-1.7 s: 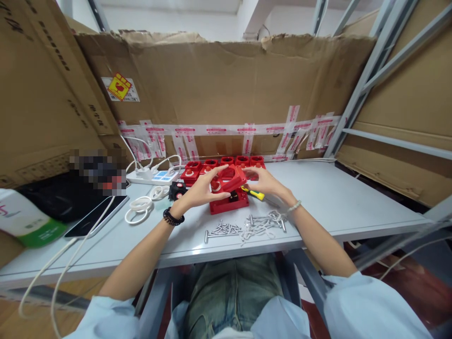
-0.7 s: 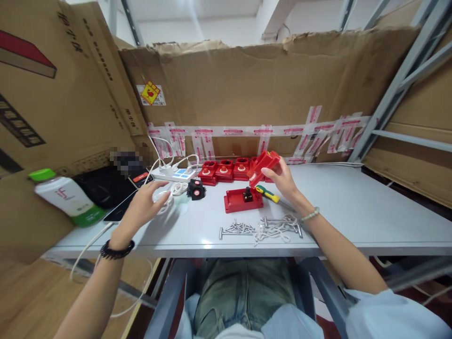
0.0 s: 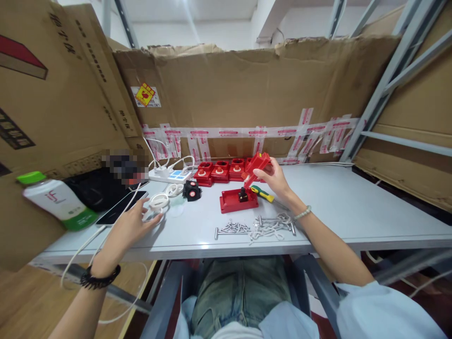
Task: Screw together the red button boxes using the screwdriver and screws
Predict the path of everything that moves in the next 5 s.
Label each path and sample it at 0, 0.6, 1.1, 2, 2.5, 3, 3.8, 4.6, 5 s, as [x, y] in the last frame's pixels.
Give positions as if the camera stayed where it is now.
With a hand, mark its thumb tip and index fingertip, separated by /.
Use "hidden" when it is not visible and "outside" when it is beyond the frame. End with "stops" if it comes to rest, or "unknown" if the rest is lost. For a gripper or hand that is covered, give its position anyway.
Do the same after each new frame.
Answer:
red button box cover: [257, 169] [257, 169] [248, 162] [247, 170] [248, 170] [247, 169] [247, 169] [247, 170] [250, 168]
white plastic ring: [173, 190] [173, 190] [232, 159] [235, 169] stops
left hand: [163, 211]/[153, 199] [174, 196]/[168, 198] [237, 163]/[234, 146] [240, 177]/[240, 157] [239, 179]/[241, 156] [237, 173]/[239, 156] [237, 173]/[239, 157] [238, 173]/[238, 159] [239, 178]/[239, 152]
right hand: [253, 170]/[260, 161] [253, 171]/[260, 161] [245, 173]/[250, 149] [240, 190]/[248, 158] [241, 189]/[248, 158] [240, 188]/[248, 158] [240, 190]/[250, 158] [240, 190]/[250, 157] [242, 185]/[249, 157]

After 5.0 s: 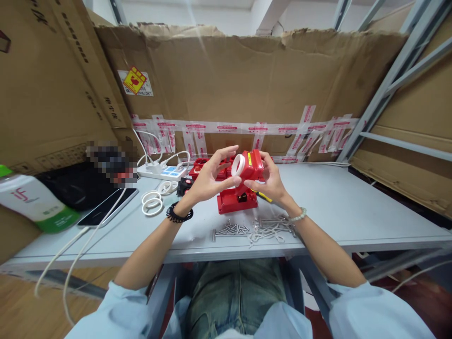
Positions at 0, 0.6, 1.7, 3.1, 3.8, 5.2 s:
white plastic ring: [238, 166] [236, 169] [236, 166] [236, 167] [246, 177] [262, 158]
left hand: [240, 178]/[240, 149] [238, 174]/[240, 153] [237, 174]/[238, 157] [238, 174]/[239, 155] [242, 184]/[258, 169] [177, 211]/[171, 204]

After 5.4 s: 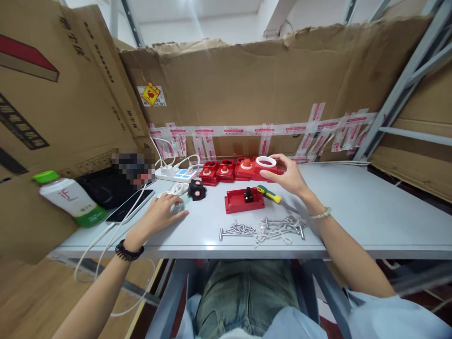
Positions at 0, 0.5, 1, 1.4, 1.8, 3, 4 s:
black switch block with red dot: [197, 192] [198, 192] [201, 190] [248, 183] [248, 189] [246, 194] [246, 195]
left hand: [188, 212]/[182, 206] [199, 197]/[200, 188] [201, 190]/[202, 189] [247, 182]/[248, 181] [252, 189]/[251, 189] [248, 203]/[248, 184] [205, 195]/[206, 189]

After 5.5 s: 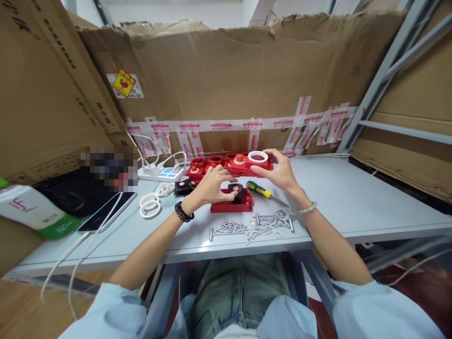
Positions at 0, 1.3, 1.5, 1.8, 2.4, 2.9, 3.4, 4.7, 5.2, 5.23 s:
left hand: [236, 192]/[236, 185] [238, 199]/[241, 181] [238, 199]/[241, 181] [239, 196]/[241, 181] [240, 194]/[242, 180] [240, 195]/[242, 180] [240, 195]/[241, 180] [239, 196]/[240, 180] [177, 192]/[175, 182] [172, 195]/[169, 186]

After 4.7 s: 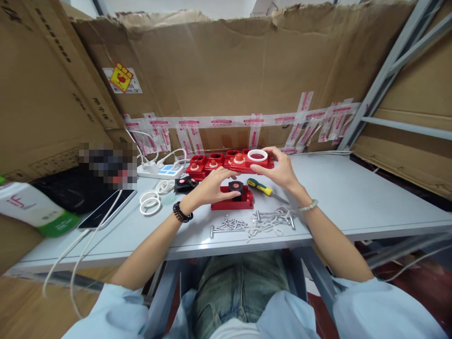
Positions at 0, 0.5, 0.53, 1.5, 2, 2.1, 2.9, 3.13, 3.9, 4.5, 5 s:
red button box cover: [249, 163] [250, 162] [250, 162] [235, 180] [232, 187] [233, 187] [232, 191] stops
white plastic ring: [258, 154] [260, 153] [260, 153] [241, 173] [238, 181] [238, 181] [236, 184] stops
green and yellow screwdriver: [264, 189] [264, 189] [264, 189] [264, 189] [264, 189] [264, 189] [264, 189] [264, 189] [264, 189] [259, 179] [267, 175]
left hand: [239, 194]/[240, 177] [177, 189]/[175, 179] [172, 192]/[169, 183] [237, 193]/[240, 162] [238, 199]/[239, 174] [238, 199]/[239, 174] [237, 203]/[238, 178] [238, 205]/[239, 180] [238, 207]/[237, 184] stops
right hand: [251, 167]/[259, 154] [253, 165]/[260, 150] [253, 165]/[259, 151] [237, 186]/[241, 168] [236, 198]/[234, 186] [237, 198]/[234, 187] [241, 196]/[236, 191] [239, 196]/[235, 191] [245, 185]/[242, 175] [260, 185]/[262, 182] [260, 170]/[269, 163]

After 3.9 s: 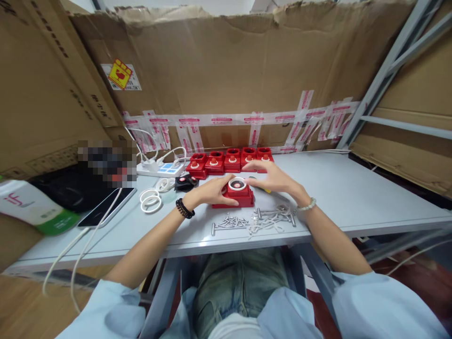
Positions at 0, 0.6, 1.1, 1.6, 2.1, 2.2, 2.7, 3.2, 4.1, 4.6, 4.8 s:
green and yellow screwdriver: [267, 189] [259, 178] [268, 173] [265, 195] [265, 191] [265, 191] [265, 187] [277, 162] stops
small silver screw: hidden hidden hidden hidden [245, 220] [244, 220] [242, 215] [247, 189] hidden hidden hidden
right hand: [246, 182]/[243, 173] [261, 183]/[262, 181] [261, 168]/[270, 161] [256, 192]/[266, 188] [257, 189]/[265, 183] [256, 188]/[266, 182] [256, 181]/[266, 178] [271, 153]/[282, 153] [272, 154]/[280, 154] [272, 155]/[278, 158] [272, 157]/[278, 158]

